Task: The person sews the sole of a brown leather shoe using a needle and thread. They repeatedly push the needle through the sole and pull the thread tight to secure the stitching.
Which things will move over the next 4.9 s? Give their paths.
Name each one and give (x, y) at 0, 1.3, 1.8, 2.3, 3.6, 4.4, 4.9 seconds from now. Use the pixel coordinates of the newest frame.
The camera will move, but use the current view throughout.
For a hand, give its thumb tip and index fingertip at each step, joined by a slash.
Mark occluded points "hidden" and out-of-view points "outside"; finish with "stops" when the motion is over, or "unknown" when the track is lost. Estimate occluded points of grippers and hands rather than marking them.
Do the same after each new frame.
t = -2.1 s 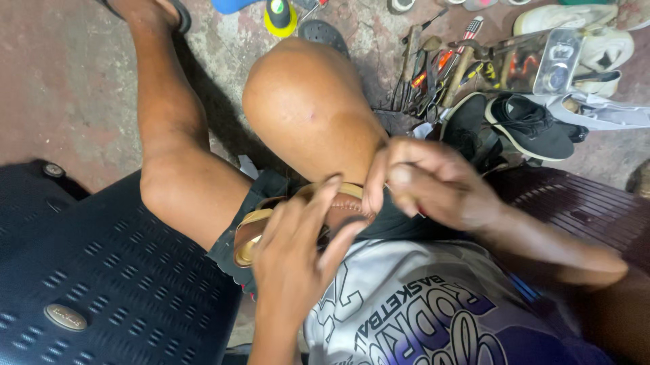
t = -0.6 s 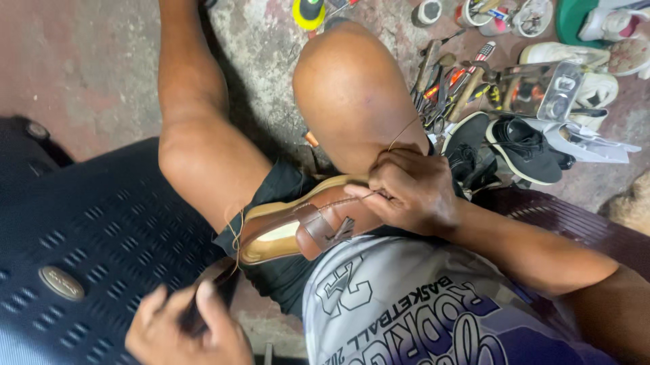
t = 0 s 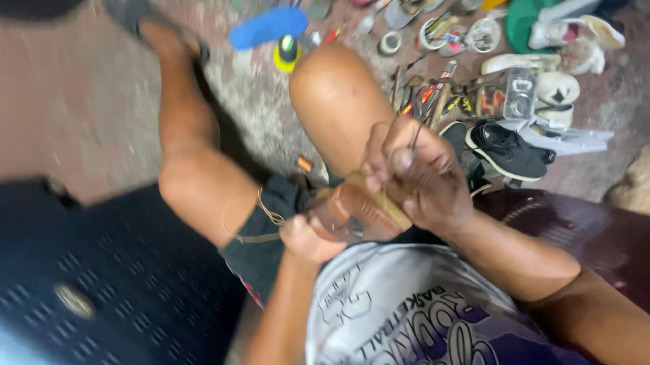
brown leather loafer: (350, 213) (336, 243) (329, 248) (331, 227) (357, 197) (362, 202) (357, 208)
wooden-handled stitching awl: (411, 152) (415, 215) (441, 234) (425, 225) (565, 94) (420, 205) (419, 210)
tan sewing thread: (266, 218) (258, 252) (340, 219) (432, 181) (425, 177) (423, 143) (423, 143)
left hand: (297, 224)/(351, 194) (276, 272)/(337, 209) (331, 282)/(335, 226) (346, 238)/(349, 221) (388, 222)/(389, 180) (393, 222)/(391, 177) (391, 224)/(387, 181)
right hand: (409, 160)/(404, 177) (380, 241)/(375, 219) (405, 254)/(401, 237) (384, 242)/(390, 210) (566, 109)/(547, 102) (441, 215)/(415, 197) (442, 223)/(411, 202)

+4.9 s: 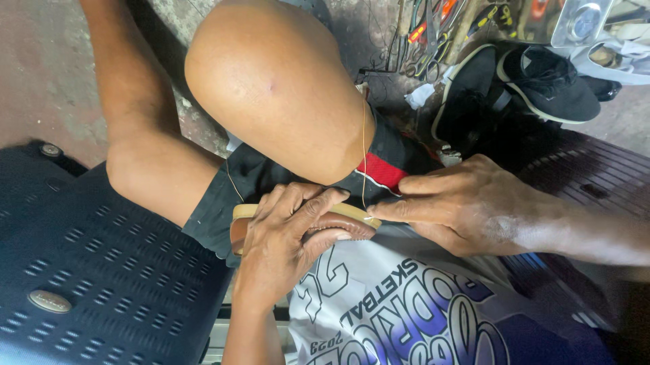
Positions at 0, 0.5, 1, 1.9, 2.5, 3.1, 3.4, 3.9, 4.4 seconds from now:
brown leather loafer: (303, 225) (302, 224) (302, 218) (296, 209) (294, 209) (294, 212) (293, 210) (291, 208) (298, 213)
wooden-handled stitching awl: (384, 215) (395, 205) (394, 208) (392, 213) (391, 209) hidden hidden hidden hidden
left hand: (347, 238)/(338, 190) (362, 231)/(342, 186) (373, 217)/(351, 183) (291, 254)/(270, 255) (300, 236)/(267, 232) (287, 267)/(278, 225) (268, 268)/(314, 214) (282, 243)/(347, 221) (289, 251)/(335, 216)
right hand: (411, 229)/(373, 208) (425, 229)/(386, 202) (411, 234)/(393, 206) (413, 224)/(382, 208) (407, 211)/(379, 207) (406, 209)/(375, 205) (412, 209)/(382, 211) (447, 231)/(415, 225) (414, 244)/(406, 212)

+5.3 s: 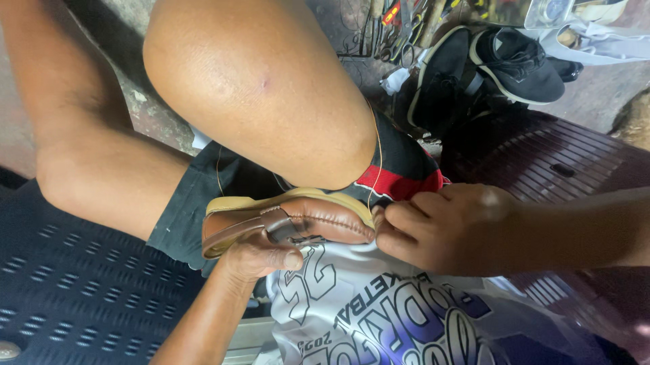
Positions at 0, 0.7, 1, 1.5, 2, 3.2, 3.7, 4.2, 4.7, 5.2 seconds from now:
brown leather loafer: (288, 222) (290, 220) (284, 220) (299, 219) (314, 200) (307, 210) (305, 209) (312, 193) (293, 221) (305, 217)
wooden-handled stitching awl: hidden hidden hidden hidden (449, 185) (455, 179) (457, 174) (456, 177) (435, 203) (414, 215)
tan sewing thread: (380, 162) (380, 162) (380, 162) (381, 179) (383, 201) (392, 194) (390, 194) (226, 300) (390, 183) (399, 167)
left hand: (292, 268)/(342, 220) (303, 254)/(330, 203) (301, 237)/(316, 195) (161, 289)/(161, 289) (200, 263)/(187, 259) (278, 259)/(271, 252) (284, 257)/(278, 253) (202, 295)/(212, 291) (286, 245)/(297, 231) (310, 240)/(311, 226)
right hand: (390, 233)/(391, 222) (403, 235)/(390, 221) (393, 232)/(406, 216) (416, 218)/(405, 205) (425, 200)/(416, 187) (432, 195)/(422, 184) (433, 194)/(426, 182) (433, 194)/(424, 182) (411, 216)/(398, 199) (420, 225)/(415, 216)

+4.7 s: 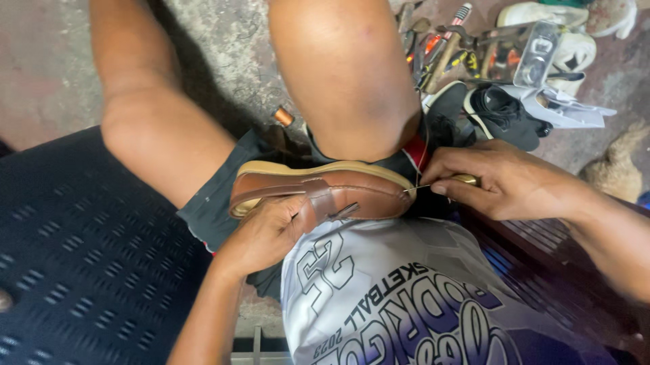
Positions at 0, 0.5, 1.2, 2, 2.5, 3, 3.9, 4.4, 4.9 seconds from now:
brown leather loafer: (321, 195) (325, 202) (332, 196) (327, 195) (308, 207) (303, 211) (338, 184) (339, 184) (333, 186)
wooden-handled stitching awl: (457, 180) (437, 191) (422, 197) (418, 193) (430, 186) (455, 174) (466, 174) (462, 176) (479, 173)
tan sewing thread: (421, 157) (422, 156) (430, 145) (423, 143) (413, 153) (431, 179) (439, 175) (436, 183) (426, 175)
left hand: (313, 214)/(321, 208) (329, 222)/(329, 212) (371, 221)/(401, 197) (355, 220)/(391, 198) (310, 229)/(313, 217) (290, 231)/(294, 227) (426, 187)/(423, 167) (424, 189)/(424, 179) (394, 179)/(395, 180)
right hand: (435, 192)/(423, 178) (443, 199)/(438, 192) (445, 216)/(425, 203) (436, 204)/(422, 197) (428, 197)/(436, 180) (426, 193)/(471, 175) (439, 195)/(479, 171) (444, 200)/(472, 176) (437, 232)/(419, 168)

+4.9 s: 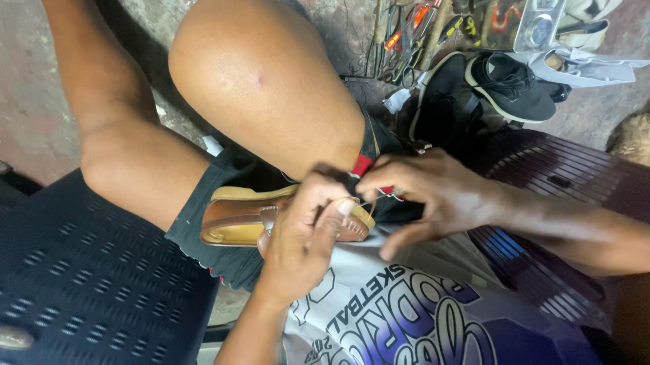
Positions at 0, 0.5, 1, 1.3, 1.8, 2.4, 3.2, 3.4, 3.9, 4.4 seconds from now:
brown leather loafer: (284, 217) (280, 219) (275, 222) (277, 220) (277, 221) (269, 223) (286, 228) (285, 226) (282, 225) (286, 229)
wooden-handled stitching awl: (435, 187) (450, 187) (448, 189) (424, 193) hidden hidden (388, 211) (385, 210) (389, 211) (389, 199)
tan sewing thread: (372, 201) (400, 217) (388, 220) (384, 220) (400, 151) (347, 203) (386, 206) (386, 204) (248, 259) (202, 296)
left hand: (347, 201)/(350, 201) (374, 236)/(369, 171) (367, 226)/(339, 165) (385, 245)/(354, 164) (391, 247)/(348, 152) (381, 236)/(330, 146) (276, 250)/(275, 244) (273, 244)/(268, 258) (238, 271)/(238, 263) (148, 323)/(158, 352)
right hand: (393, 255)/(370, 189) (422, 217)/(428, 216) (408, 212)/(415, 209) (405, 208)/(381, 208) (518, 21)/(506, 13) (411, 208)/(388, 189) (355, 237)/(345, 196) (354, 236)/(342, 197) (354, 234)/(346, 197) (358, 221)/(352, 192)

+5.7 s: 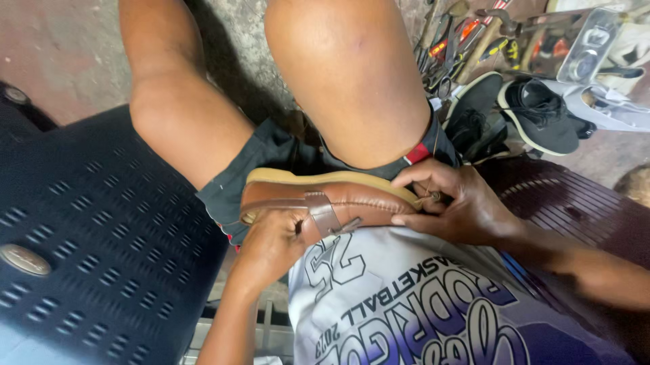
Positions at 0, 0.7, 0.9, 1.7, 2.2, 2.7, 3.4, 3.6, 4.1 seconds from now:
brown leather loafer: (329, 202) (319, 205) (320, 202) (318, 200) (313, 195) (314, 197) (293, 216) (290, 228) (291, 264)
wooden-handled stitching awl: (435, 196) (455, 207) (420, 224) (464, 159) (423, 148) (389, 139) (429, 192) (453, 197) (448, 247)
tan sewing thread: (418, 198) (421, 168) (422, 167) (430, 162) hidden hidden (387, 224) (375, 235) (355, 254)
left hand: (307, 232)/(314, 222) (308, 221)/(297, 238) (309, 221)/(310, 234) (314, 218)/(288, 233) (298, 230)/(285, 234) (302, 216)/(310, 223) (266, 276)/(329, 232) (248, 265)/(293, 211) (246, 299)/(269, 236)
right hand: (401, 223)/(400, 185) (453, 246)/(419, 163) (411, 240)/(393, 172) (453, 170)/(449, 187) (388, 197)/(406, 205) (405, 164)/(419, 187) (421, 192)/(423, 204) (435, 190)/(421, 194) (423, 244)/(409, 240)

